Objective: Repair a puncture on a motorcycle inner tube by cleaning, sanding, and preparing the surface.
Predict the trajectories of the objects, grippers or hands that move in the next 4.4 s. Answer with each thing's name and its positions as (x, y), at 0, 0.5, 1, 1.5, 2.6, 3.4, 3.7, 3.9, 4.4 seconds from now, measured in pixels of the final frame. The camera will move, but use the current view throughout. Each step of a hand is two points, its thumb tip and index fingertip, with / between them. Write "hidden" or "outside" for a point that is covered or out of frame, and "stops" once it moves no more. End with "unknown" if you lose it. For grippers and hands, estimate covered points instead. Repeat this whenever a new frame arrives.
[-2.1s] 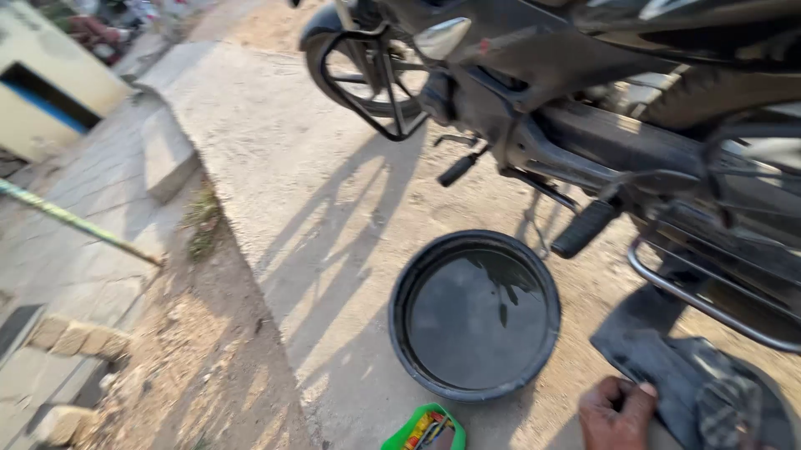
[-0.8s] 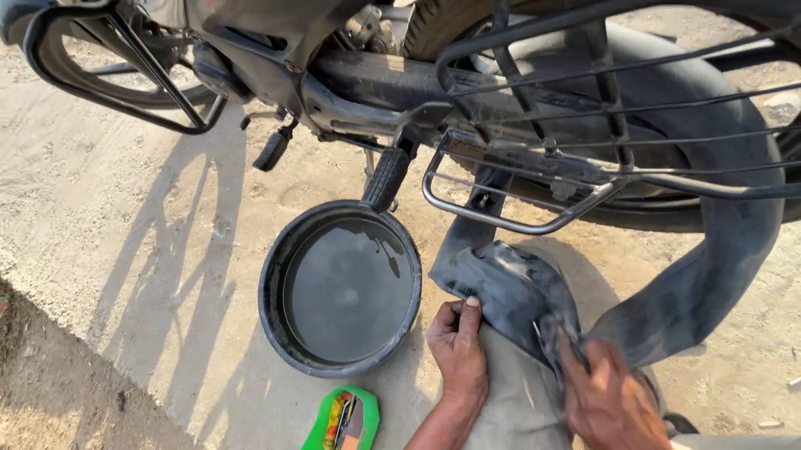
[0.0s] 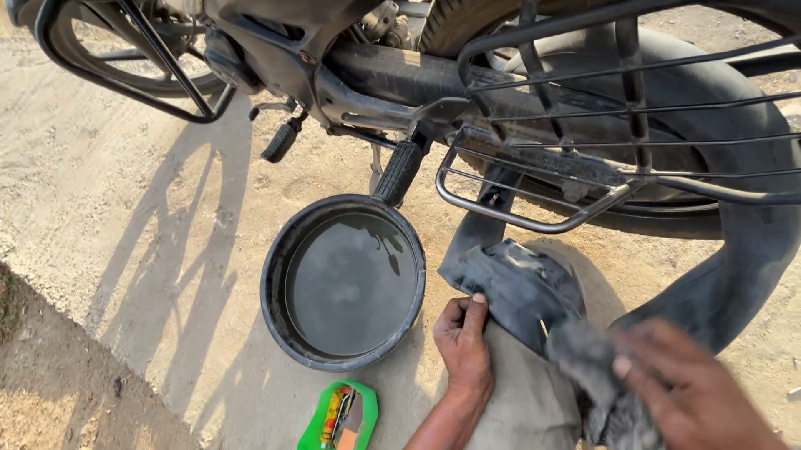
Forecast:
dark rubber inner tube: (528, 306) (535, 313) (537, 313) (566, 303) (658, 291) (738, 391) (713, 392) (690, 413) (662, 390)
grey checked rag: (603, 381) (552, 396) (607, 412) (636, 388) (611, 363) outside outside outside (723, 420)
left hand: (480, 299)/(485, 313) (475, 295)/(481, 310) (476, 295)/(482, 306) (506, 273)/(503, 295) (653, 262)/(631, 284) (673, 373)/(662, 368) (664, 369)/(640, 369) (654, 389)/(638, 378) (660, 390)/(640, 374)
right hand: (603, 378)/(580, 349) (569, 388)/(551, 360) (635, 423)/(614, 403) (605, 380)/(629, 341) (615, 355)/(633, 324) outside (800, 338)/(790, 340) (759, 438)/(750, 384) (691, 416)/(700, 374)

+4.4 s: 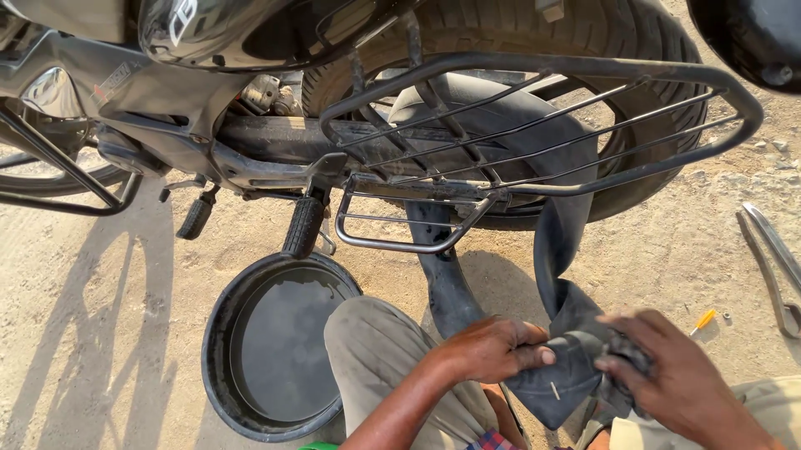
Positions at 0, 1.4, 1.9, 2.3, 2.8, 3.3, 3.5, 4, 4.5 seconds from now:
dark rubber inner tube: (566, 363) (578, 287) (568, 317) (612, 302) (498, 328) (531, 330) (528, 346) (530, 348) (496, 328)
grey checked rag: (618, 375) (574, 364) (556, 392) (625, 365) (509, 272) (570, 295) (564, 316) (561, 272) (508, 267)
left hand: (556, 364)/(545, 353) (532, 309)/(533, 298) (509, 353)/(496, 324) (566, 348)/(549, 347) (503, 372)/(494, 395) (503, 373)/(507, 390) (503, 413)/(488, 433) (485, 426)/(485, 442) (473, 381)/(472, 395)
right hand: (594, 379)/(595, 340) (625, 305)/(605, 288) (580, 344)/(580, 313) (605, 334)/(617, 302) (480, 285)/(479, 234) (544, 282)/(551, 272) (554, 286)/(554, 254) (563, 237)/(560, 227) (467, 243)/(470, 224)

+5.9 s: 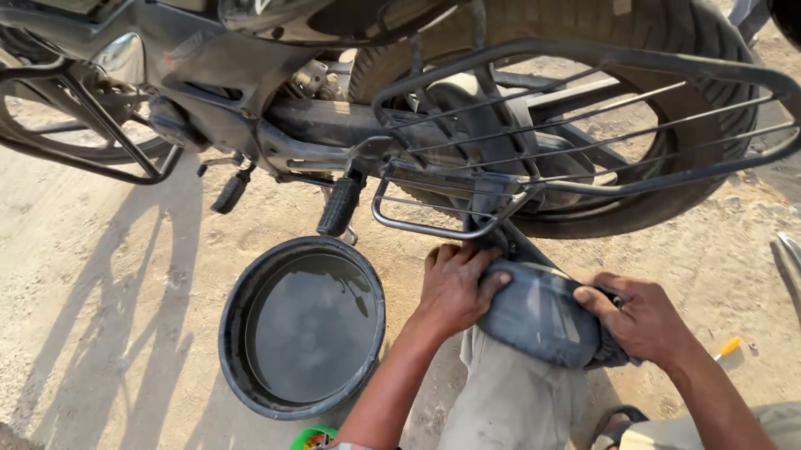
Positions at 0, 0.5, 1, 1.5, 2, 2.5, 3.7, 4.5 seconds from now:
dark rubber inner tube: (538, 312) (506, 310) (489, 288) (503, 296) (502, 299) (499, 302) (472, 287) (472, 308)
grey checked rag: (611, 344) (568, 292) (552, 325) (557, 387) (544, 372) (522, 373) (490, 319) (486, 304)
left hand: (507, 277)/(495, 256) (462, 269)/(454, 277) (506, 340)/(503, 290) (498, 346)/(491, 284) (496, 345)/(485, 280) (476, 344)/(485, 283) (456, 318)/(461, 305) (478, 278)/(472, 269)
right hand: (574, 296)/(580, 297) (542, 294)/(556, 276) (522, 348)/(541, 280) (557, 373)/(562, 346) (536, 365)/(542, 341) (531, 384)/(511, 348) (512, 335)/(483, 313) (510, 316)/(480, 299)

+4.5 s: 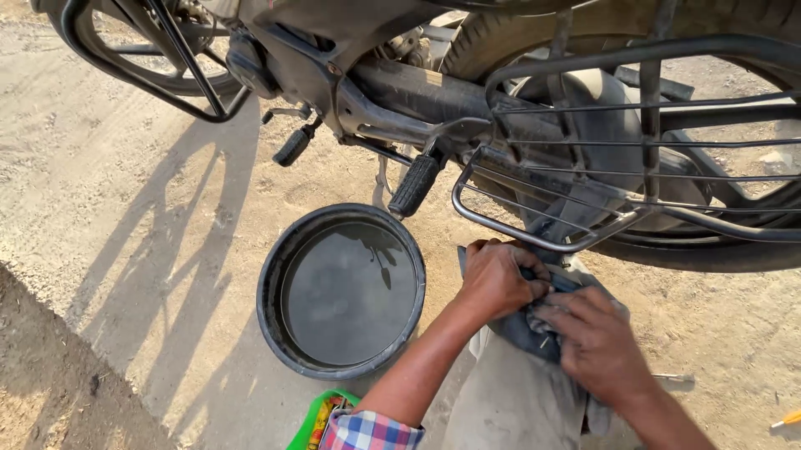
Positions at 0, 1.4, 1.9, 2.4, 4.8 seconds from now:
dark rubber inner tube: (532, 319) (554, 317) (555, 317) (539, 320) (557, 309)
grey checked rag: (551, 319) (608, 358) (597, 384) (573, 335) hidden
left hand: (546, 289)/(540, 277) (549, 290)/(538, 280) (547, 287)/(536, 278) (553, 291)/(542, 281) outside/(297, 449)
right hand: (575, 337)/(545, 313) (608, 368)/(583, 328) (591, 386)/(576, 346) (581, 347)/(568, 314) unknown

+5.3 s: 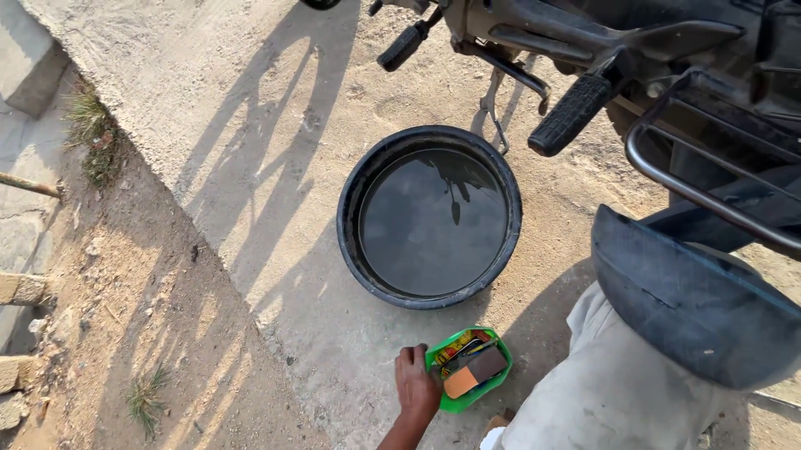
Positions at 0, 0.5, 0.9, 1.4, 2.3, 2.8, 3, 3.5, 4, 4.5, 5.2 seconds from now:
dark rubber inner tube: (688, 300) (688, 300) (688, 300) (703, 317) (688, 315) (744, 324) (795, 346) outside outside outside outside
green plastic tool container: (468, 368) (536, 363) stops
orange and brown sanding block: (473, 373) (477, 370) (590, 400) outside (797, 314) outside outside outside outside outside outside
small pale matchstick: hidden hidden hidden (722, 369) (552, 298) (478, 267) stops
left hand: (428, 371)/(421, 348) (462, 378)/(456, 366) (573, 431)/(571, 392) (712, 395)/(715, 359) (527, 313)/(521, 288) (721, 361)/(731, 352) (798, 366)/outside outside outside outside outside

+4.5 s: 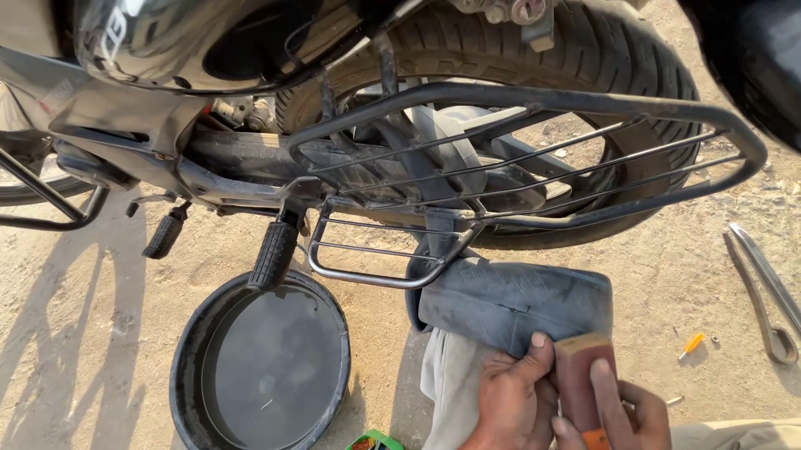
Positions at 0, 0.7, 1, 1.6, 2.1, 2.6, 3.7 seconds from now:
dark rubber inner tube: (517, 306) (508, 295) (494, 296) (505, 292) (509, 297) (528, 296) (520, 309)
orange and brown sanding block: (586, 394) (627, 350) (570, 336) (638, 330) (609, 341) (643, 368) (631, 359)
left hand: (537, 335)/(555, 327) (519, 321)/(533, 313) (526, 333)/(544, 333) (526, 335)/(527, 318) (554, 355)/(550, 337) (562, 357)/(565, 338) (557, 358)/(563, 348)
right hand: (560, 419)/(605, 366) (605, 375)/(638, 318) (559, 367)/(569, 309) (623, 359)/(629, 319) (598, 371)/(610, 320) (637, 380)/(666, 340) (600, 344)/(634, 304)

